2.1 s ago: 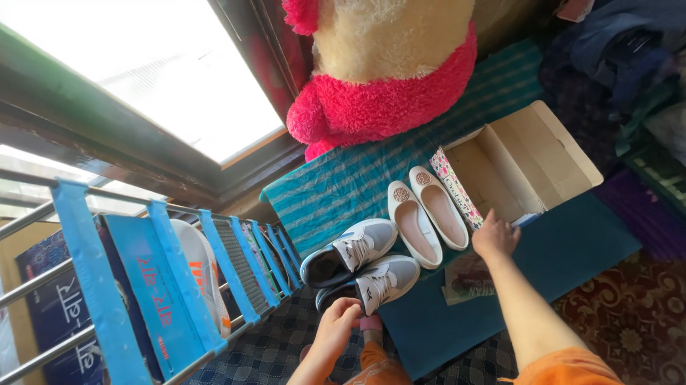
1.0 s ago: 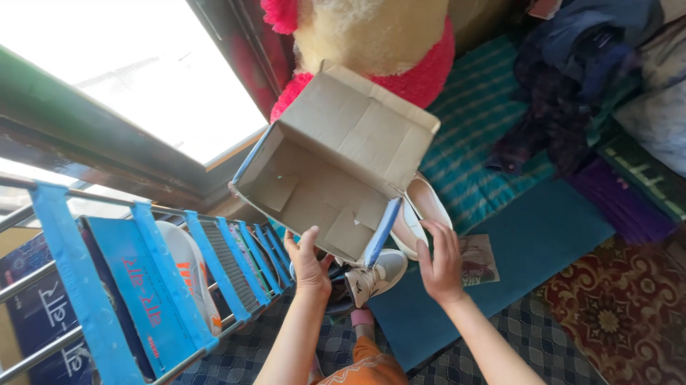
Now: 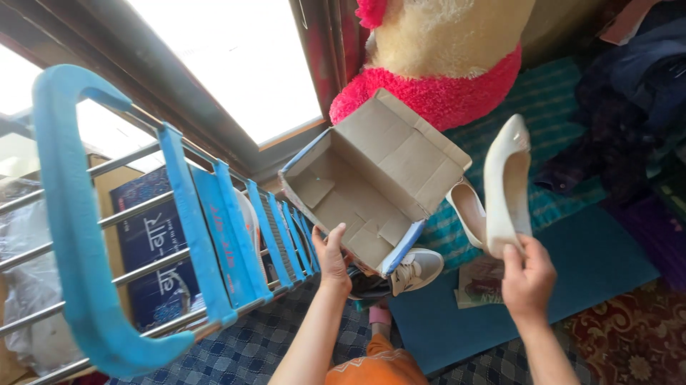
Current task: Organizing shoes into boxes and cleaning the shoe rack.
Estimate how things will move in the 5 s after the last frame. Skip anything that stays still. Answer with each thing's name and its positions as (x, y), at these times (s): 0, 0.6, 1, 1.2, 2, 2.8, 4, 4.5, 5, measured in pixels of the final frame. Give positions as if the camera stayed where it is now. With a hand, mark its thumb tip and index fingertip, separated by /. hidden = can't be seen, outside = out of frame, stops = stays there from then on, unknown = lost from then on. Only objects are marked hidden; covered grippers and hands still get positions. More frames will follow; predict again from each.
floral Orchid shoebox: (367, 192) (380, 200) (379, 193) (382, 191) (340, 198) (336, 200) (360, 217) (371, 228) (406, 231)
white flat shoe with gold medallion: (507, 187) (343, 241) (337, 246) (337, 241) (315, 235) (309, 235) (308, 270) (319, 268) (361, 267)
white flat shoe with gold medallion: (467, 212) (467, 212) (467, 212) (467, 212) (461, 214) (467, 219) (336, 227) (356, 229) (401, 229)
left hand: (340, 227)/(320, 222) (335, 238)/(329, 228) (346, 238)/(324, 232) (353, 243)/(326, 227) (323, 245)/(298, 235) (315, 248)/(302, 243) (328, 261)/(293, 240) (339, 265)/(305, 243) (365, 262)/(344, 239)
right hand: (509, 245)/(506, 237) (397, 264)/(394, 253) (389, 271)/(374, 255) (390, 271)/(382, 253) (458, 200)/(446, 192) (454, 188)/(446, 171) (349, 264)/(384, 251) (369, 267)/(400, 243) (426, 267)/(468, 244)

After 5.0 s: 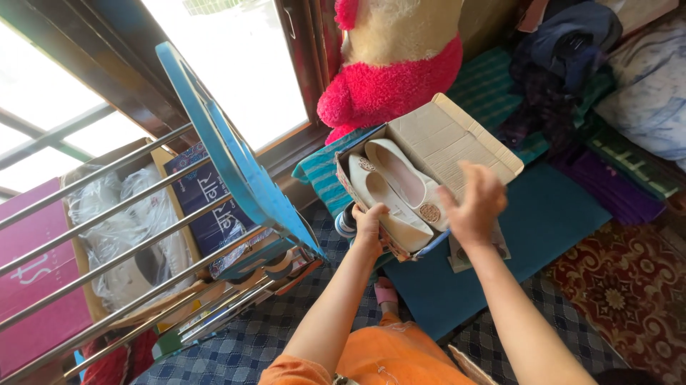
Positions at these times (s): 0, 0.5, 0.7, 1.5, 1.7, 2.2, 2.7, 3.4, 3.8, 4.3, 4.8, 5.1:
floral Orchid shoebox: (413, 180) (404, 187) (398, 189) (401, 167) (392, 171) (380, 165) (392, 160) (115, 243) (123, 245) (132, 240) (136, 246) (139, 253)
left hand: (385, 207)/(362, 202) (383, 208)/(354, 198) (380, 203)/(354, 197) (363, 175)/(374, 172) (339, 180)/(376, 172) (338, 183)/(369, 159) (326, 184)/(375, 155) (45, 295)/(94, 252) (24, 286)/(9, 265) (39, 268)/outside (28, 267)/outside (53, 300)/outside
right hand: (437, 187)/(464, 161) (541, 180)/(493, 168) (461, 176)/(450, 174) (444, 188)/(427, 175) (443, 179)/(420, 179) (387, 214)/(391, 133) (429, 251)/(433, 94) (77, 342)/outside (46, 330)/outside (97, 324)/(67, 275) (158, 342)/(150, 229) (199, 317)/(187, 214)

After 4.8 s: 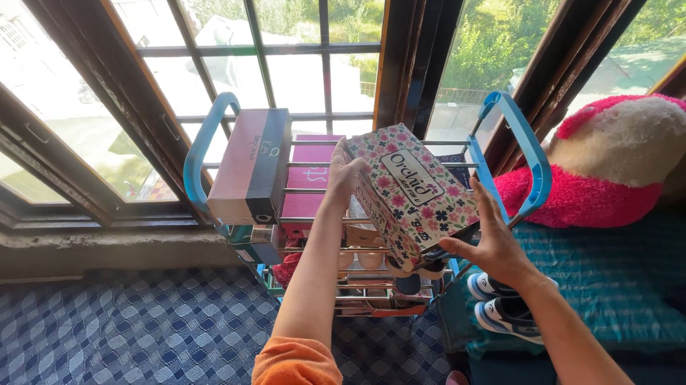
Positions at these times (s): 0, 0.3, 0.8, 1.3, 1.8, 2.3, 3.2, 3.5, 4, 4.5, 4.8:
floral Orchid shoebox: (409, 192) (410, 197) (350, 172) (330, 155) (328, 159) (328, 167) stops
navy and blue shoebox with Hindi lettering: (459, 173) (459, 173) (459, 173) (459, 173) (459, 173) (461, 193) (499, 210) (510, 229) (523, 261) (578, 325) (566, 363)
left hand: (367, 167)/(339, 138) (387, 188)/(352, 158) (330, 204)/(308, 164) (326, 194)/(309, 170) (344, 207)/(323, 178) (426, 265)/(430, 243) (454, 273)/(446, 245) (467, 287)/(454, 250) (458, 308)/(451, 279) (473, 348)/(466, 324) (437, 372)/(440, 360)
right hand: (445, 244)/(472, 180) (447, 254)/(480, 187) (365, 231)/(392, 177) (333, 215)/(367, 165) (347, 223)/(372, 179) (462, 254)/(460, 257) (465, 264)/(457, 267) (472, 283)/(464, 283) (475, 316)/(467, 314) (495, 359)/(488, 348) outside/(501, 381)

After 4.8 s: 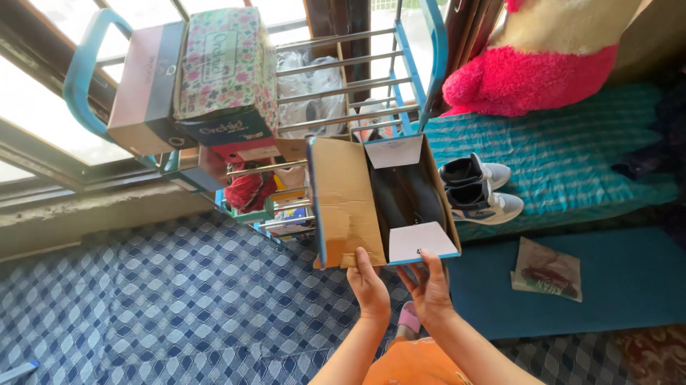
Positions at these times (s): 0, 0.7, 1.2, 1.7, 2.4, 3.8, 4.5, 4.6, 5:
navy and blue shoebox with Hindi lettering: (405, 199) (393, 235) (390, 240) (378, 244) (375, 254) (475, 288) (436, 239) (433, 235) (412, 241)
dark grey shoe with tan sole: (388, 199) (377, 233) (375, 238) (359, 247) (363, 254) (450, 278) (420, 231) (422, 232) (439, 230)
dark grey shoe with tan sole: (423, 196) (414, 228) (413, 230) (396, 234) (399, 241) (498, 291) (451, 221) (448, 215) (445, 225)
left hand: (362, 250)/(368, 241) (324, 282)/(260, 289) (371, 283)/(336, 254) (351, 264)/(332, 239) (368, 272)/(343, 240) (444, 294)/(436, 235) (421, 249)/(388, 223) (417, 247)/(385, 222) (399, 247)/(368, 228)
right hand: (425, 254)/(423, 249) (416, 288)/(430, 275) (418, 297)/(419, 279) (418, 303)/(407, 294) (394, 305)/(393, 274) (496, 186)/(509, 157) (426, 280)/(432, 250) (431, 269)/(439, 244) (458, 234)/(447, 223)

